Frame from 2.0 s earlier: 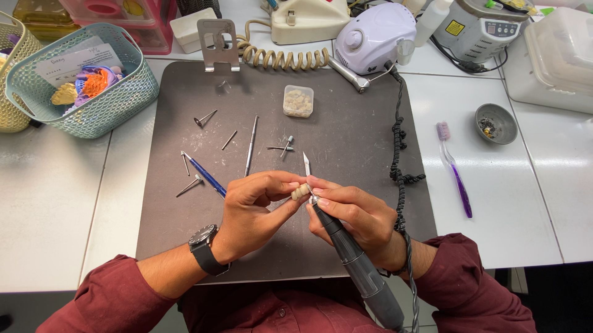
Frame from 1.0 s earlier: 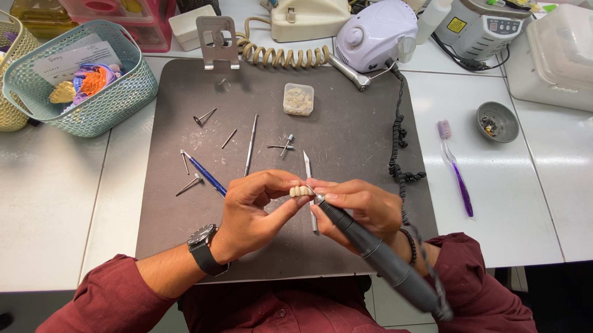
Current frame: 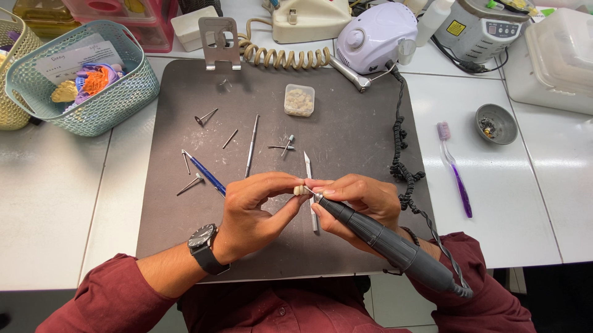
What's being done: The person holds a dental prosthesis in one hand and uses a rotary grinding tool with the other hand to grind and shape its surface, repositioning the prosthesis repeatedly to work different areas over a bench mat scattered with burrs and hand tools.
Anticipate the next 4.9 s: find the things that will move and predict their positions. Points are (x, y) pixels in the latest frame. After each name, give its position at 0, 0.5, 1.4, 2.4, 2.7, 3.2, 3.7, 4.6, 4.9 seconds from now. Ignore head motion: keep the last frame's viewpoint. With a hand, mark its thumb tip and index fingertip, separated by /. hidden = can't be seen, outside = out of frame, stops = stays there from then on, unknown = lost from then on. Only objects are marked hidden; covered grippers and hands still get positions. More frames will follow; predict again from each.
dark gray corded rotary grinding handpiece: (385, 241) (381, 246) (361, 263) (375, 260) (359, 263) (357, 265) stops
left hand: (299, 195)/(303, 185) (301, 198)/(303, 182) (301, 197)/(288, 195) (304, 199)/(290, 197) (301, 196)/(284, 197) (305, 199)/(290, 201) (304, 200)/(288, 202) stops
right hand: (315, 210)/(325, 195) (314, 210)/(325, 194) (309, 210)/(325, 201) (313, 209)/(331, 195) (307, 211)/(323, 201) (308, 214)/(320, 205) stops

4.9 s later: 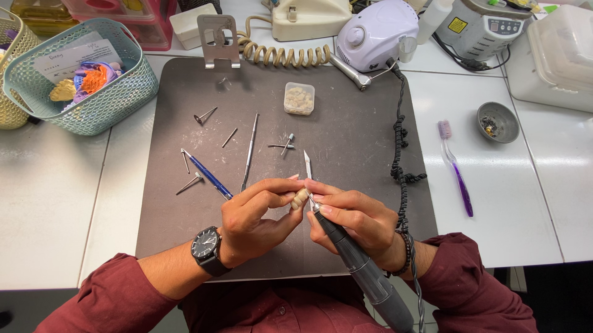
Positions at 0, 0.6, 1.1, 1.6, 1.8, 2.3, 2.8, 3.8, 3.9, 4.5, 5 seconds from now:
small ivory dental bridge: (299, 198) (299, 198) (298, 200) (299, 200) (298, 200) (300, 199) (299, 200) (300, 201) (300, 201) (302, 198) (300, 185)
dark gray corded rotary grinding handpiece: (361, 266) (358, 267) (358, 269) (356, 269) (357, 269) (363, 267) (361, 268) (365, 268) (364, 267) (375, 263) (378, 254)
left hand: (305, 199)/(286, 202) (305, 200)/(287, 202) (304, 202)/(290, 203) (304, 201)/(287, 202) (304, 202)/(287, 203) (305, 201)/(288, 201) (305, 201)/(287, 203) (306, 204)/(290, 204) (305, 203)/(290, 202) (306, 200)/(292, 198) (301, 198)/(303, 186)
right hand: (308, 215)/(322, 207) (305, 217)/(319, 208) (307, 220)/(321, 211) (304, 221)/(317, 210) (304, 225)/(316, 212) (307, 219)/(322, 209) (306, 220)/(318, 211) (309, 215)/(322, 207) (307, 214)/(322, 207) (312, 214)/(331, 202) (313, 211)/(332, 196)

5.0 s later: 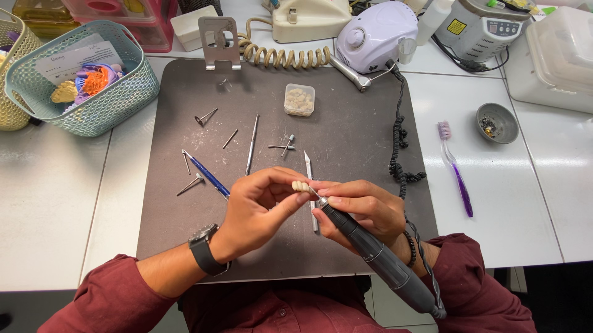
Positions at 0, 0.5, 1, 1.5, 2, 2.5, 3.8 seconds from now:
dark gray corded rotary grinding handpiece: (378, 254) (383, 242) (364, 263) (374, 258) (382, 249) (379, 257) (386, 242)
left hand: (301, 199)/(303, 187) (295, 183)/(293, 181) (302, 196)/(295, 191) (302, 198)/(299, 189) (284, 173)/(308, 168) (291, 180)/(318, 185) (302, 189)/(307, 167)

